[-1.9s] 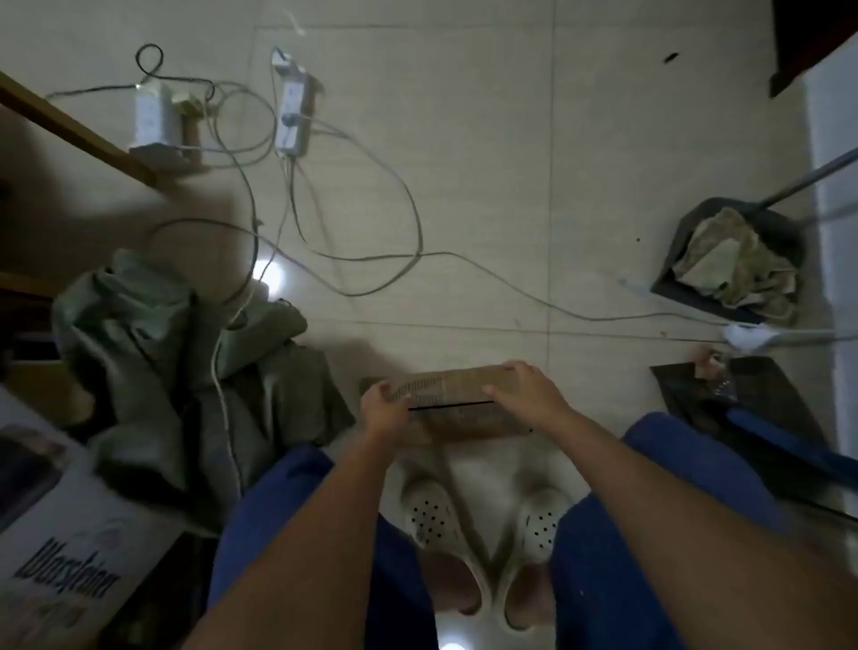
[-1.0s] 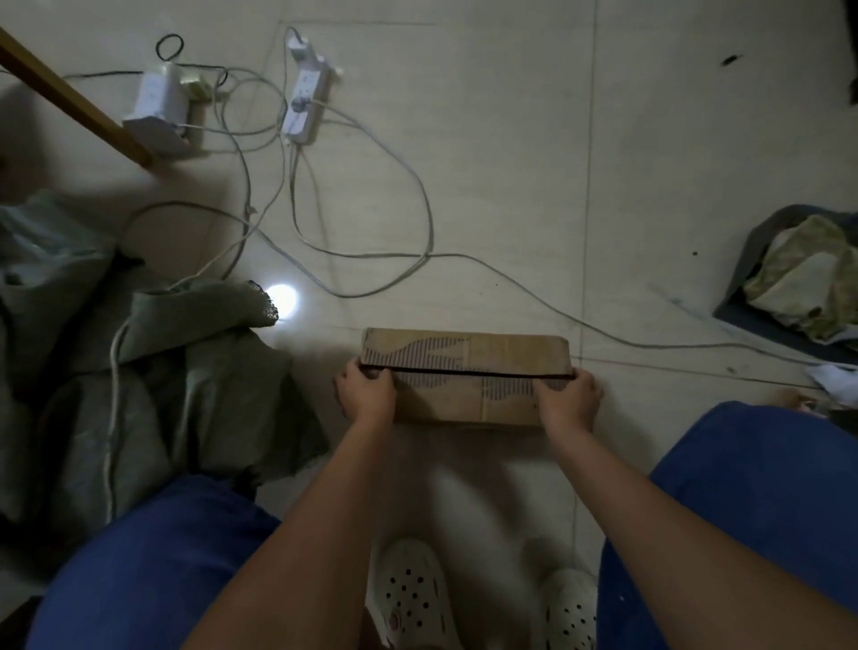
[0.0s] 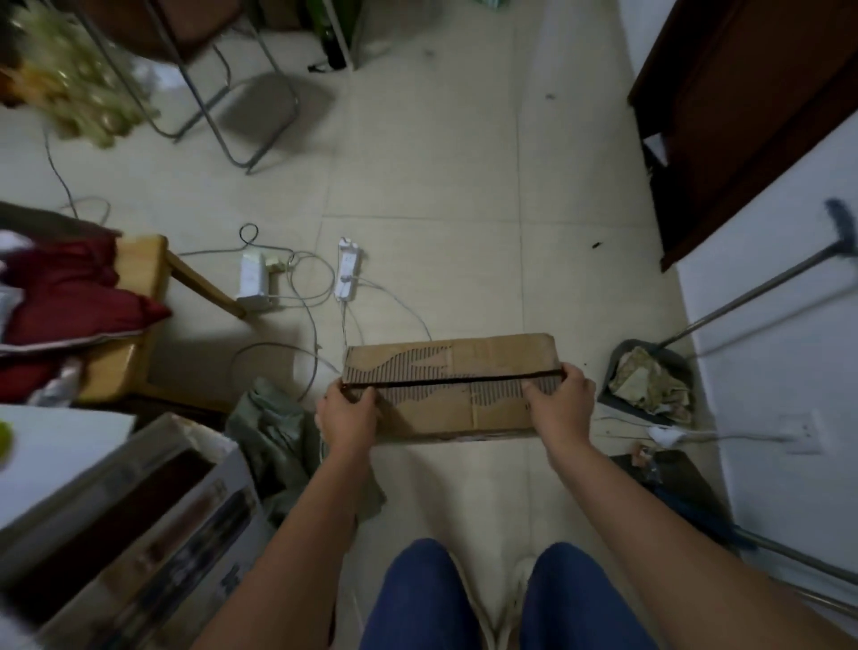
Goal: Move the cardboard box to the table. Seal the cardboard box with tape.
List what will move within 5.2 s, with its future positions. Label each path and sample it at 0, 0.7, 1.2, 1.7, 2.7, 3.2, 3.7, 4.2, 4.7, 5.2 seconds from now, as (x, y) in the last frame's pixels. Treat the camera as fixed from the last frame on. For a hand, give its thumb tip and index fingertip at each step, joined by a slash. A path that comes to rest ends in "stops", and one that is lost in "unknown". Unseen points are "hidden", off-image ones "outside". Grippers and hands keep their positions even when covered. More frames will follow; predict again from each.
long cardboard box with torn top: (452, 387) (444, 172) outside outside outside outside outside outside outside outside
left hand: (366, 387)/(350, 380) (333, 190)/(314, 182) (368, 39)/(345, 37) outside outside outside outside outside outside outside
right hand: (524, 378)/(558, 366) (545, 178)/(581, 166) (555, 12)/(584, 11) outside outside outside outside outside outside outside

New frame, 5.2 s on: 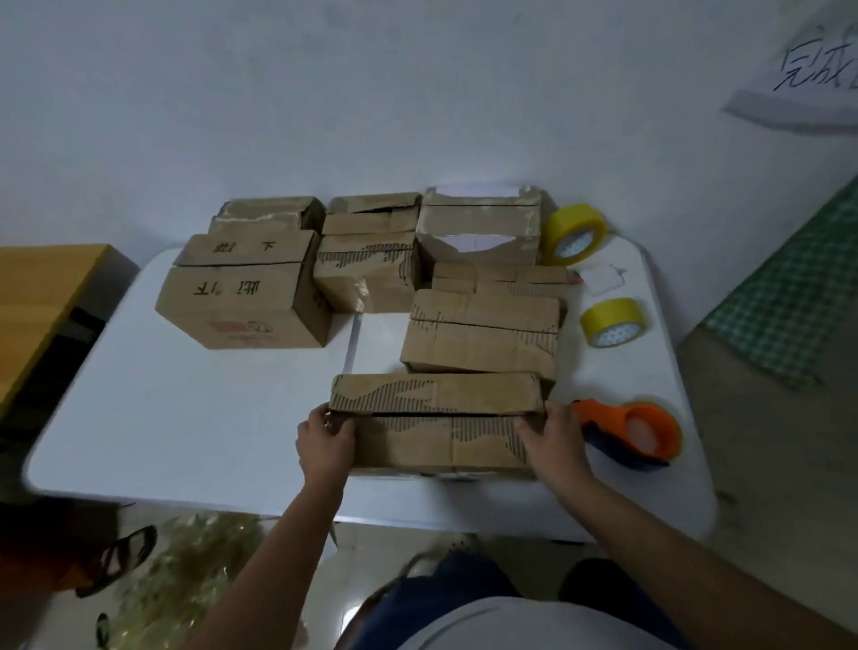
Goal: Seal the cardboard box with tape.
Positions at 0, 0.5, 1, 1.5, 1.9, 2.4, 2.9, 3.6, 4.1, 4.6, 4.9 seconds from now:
orange and blue tape dispenser: (626, 432) (623, 430) (625, 420) (484, 335) (407, 392) (408, 391) (403, 396) (429, 402) stops
left hand: (346, 419)/(332, 405) (386, 411)/(398, 385) (392, 412)/(398, 388) (395, 411)/(401, 393) (380, 422)/(387, 411) (345, 368)/(371, 380) (345, 377)/(362, 383) (291, 393)/(303, 396) (328, 411)/(339, 416) (322, 399)/(336, 401) (354, 408)/(347, 392)
right hand: (516, 418)/(531, 409) (595, 426)/(615, 420) (611, 420)/(614, 432) (501, 322)/(500, 338) (389, 368)/(412, 383) (396, 368)/(412, 380) (390, 372)/(414, 382) (406, 380)/(440, 385) (398, 377)/(433, 380) stops

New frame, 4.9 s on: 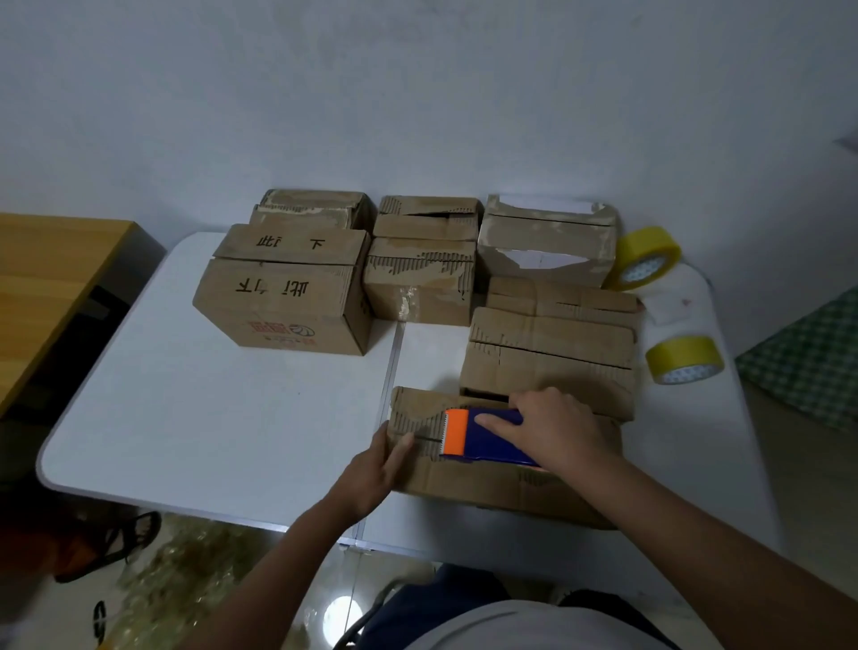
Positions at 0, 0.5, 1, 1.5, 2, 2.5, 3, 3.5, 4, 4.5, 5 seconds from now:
long cardboard box with torn top: (499, 466) (493, 470) (458, 461) (461, 456) (413, 444) (415, 441) (373, 425) stops
orange and blue tape dispenser: (493, 437) (474, 441) (494, 447) (509, 453) (468, 442) (559, 466) (490, 453) (546, 481) (543, 479) (579, 493) (540, 486)
left hand: (415, 438)/(401, 415) (412, 492)/(420, 392) (383, 484)/(397, 386) (422, 431)/(409, 375) (391, 416)/(376, 367) (393, 414)/(376, 366) (395, 418)/(384, 375) (414, 426)/(395, 380) (462, 442)/(445, 402) (465, 441)/(446, 401) (481, 448)/(452, 412)
right hand: (475, 412)/(509, 412) (455, 415)/(492, 420) (470, 420)/(516, 432) (485, 424)/(530, 433) (447, 415)/(487, 419) (538, 441)/(581, 458) (475, 432)/(512, 443) (532, 454)/(569, 479) (532, 454)/(563, 478) (562, 467)/(595, 485) (526, 463)/(535, 456)

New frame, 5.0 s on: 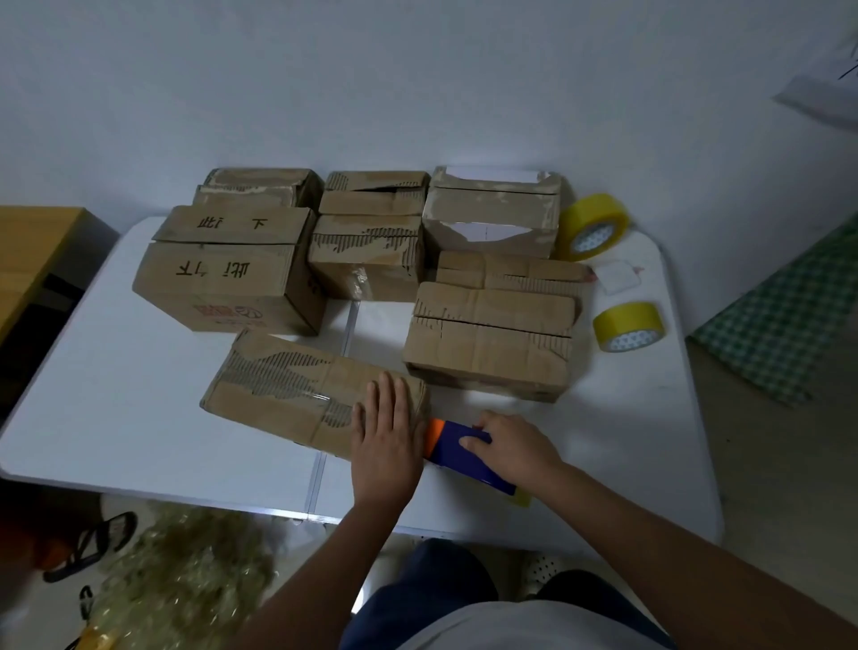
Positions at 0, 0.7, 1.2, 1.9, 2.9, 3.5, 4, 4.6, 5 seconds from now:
long cardboard box with torn top: (316, 399) (323, 394) (327, 402) (364, 378) (356, 369) stops
orange and blue tape dispenser: (473, 454) (484, 427) (486, 433) (486, 433) (495, 411) (529, 444) (534, 461) (458, 457) (440, 449)
plain cardboard box with untaped flaps: (491, 339) (491, 339) (491, 339) (491, 339) (491, 339) (504, 358) stops
left hand: (420, 421)/(395, 386) (395, 495)/(385, 416) (387, 507)/(374, 429) (380, 491)/(383, 420) (399, 417)/(399, 382) (428, 423)/(463, 366) (449, 383)/(454, 342) (391, 439)/(406, 444) (373, 431)/(387, 441)
right hand: (462, 433)/(475, 426) (496, 454)/(482, 432) (406, 497)/(391, 494) (455, 462)/(448, 444) (527, 407)/(529, 409) (532, 446)/(533, 446) (553, 446)/(558, 452) (460, 426)/(476, 434) (427, 428)/(456, 426)

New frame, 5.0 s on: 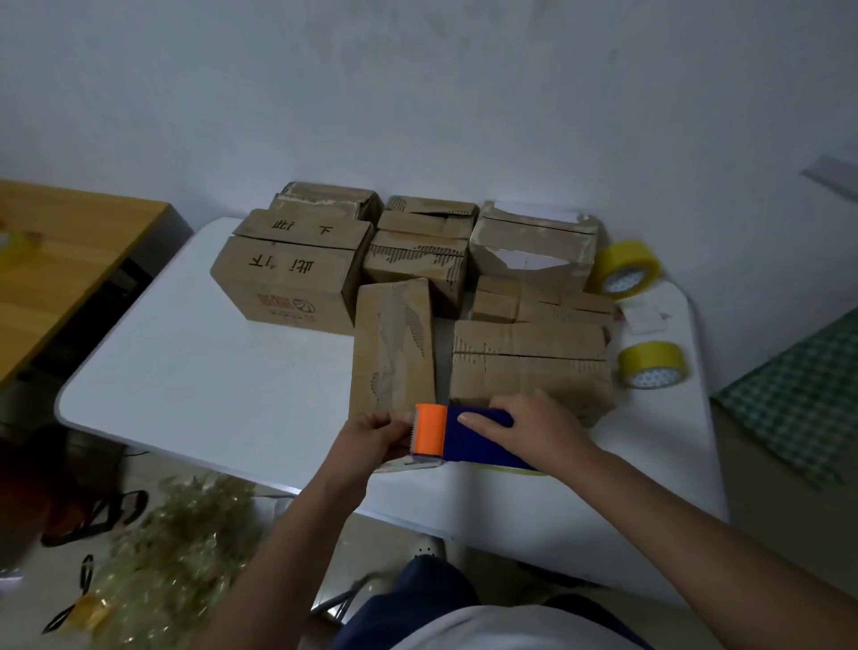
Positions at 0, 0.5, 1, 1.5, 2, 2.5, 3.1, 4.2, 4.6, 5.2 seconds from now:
orange and blue tape dispenser: (471, 434) (504, 435) (498, 439) (486, 446) (458, 468) (460, 470) (476, 478) (482, 462) (510, 444) (515, 455)
left hand: (409, 415)/(420, 427) (323, 441)/(332, 443) (321, 455)/(330, 454) (343, 446)/(329, 454) (321, 439)/(310, 443) (289, 434)/(280, 420) (400, 441)/(413, 406) (422, 441)/(425, 432) (425, 441)/(427, 430) (403, 432)/(414, 404)
right hand: (462, 414)/(485, 422) (485, 414)/(520, 421) (478, 419)/(511, 421) (466, 425)/(499, 427) (446, 445)/(474, 451) (447, 447)/(475, 455) (470, 455)/(501, 469) (482, 438)/(507, 443) (512, 448)/(523, 439) (452, 442)/(446, 446)

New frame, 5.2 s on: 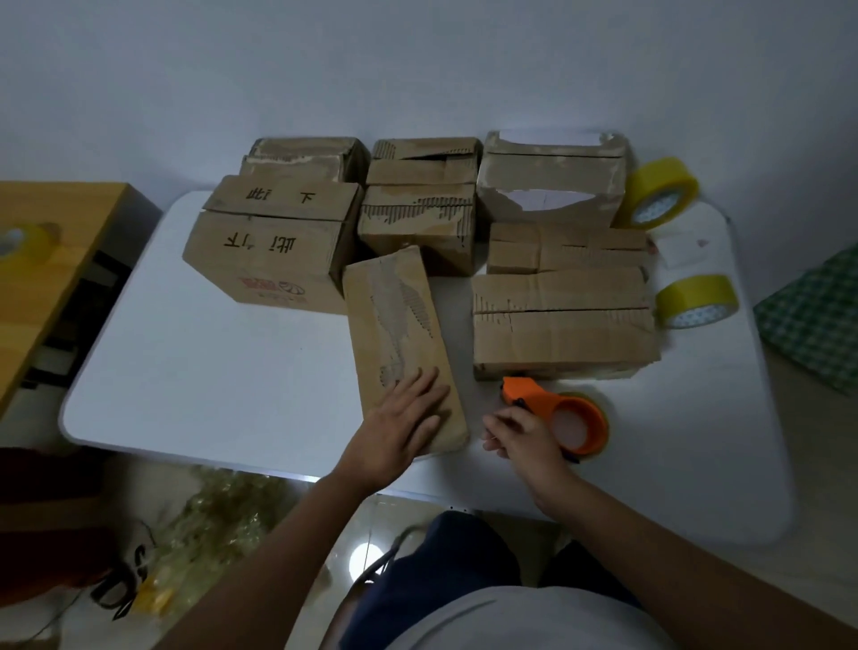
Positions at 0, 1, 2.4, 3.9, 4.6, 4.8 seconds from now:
left hand: (435, 416)/(442, 382) (452, 459)/(440, 387) (444, 458)/(441, 388) (351, 476)/(358, 474) (366, 453)/(372, 457) (366, 450)/(373, 451)
right hand: (489, 418)/(483, 423) (488, 418)/(483, 426) (489, 453)/(470, 444) (387, 465)/(376, 403) stops

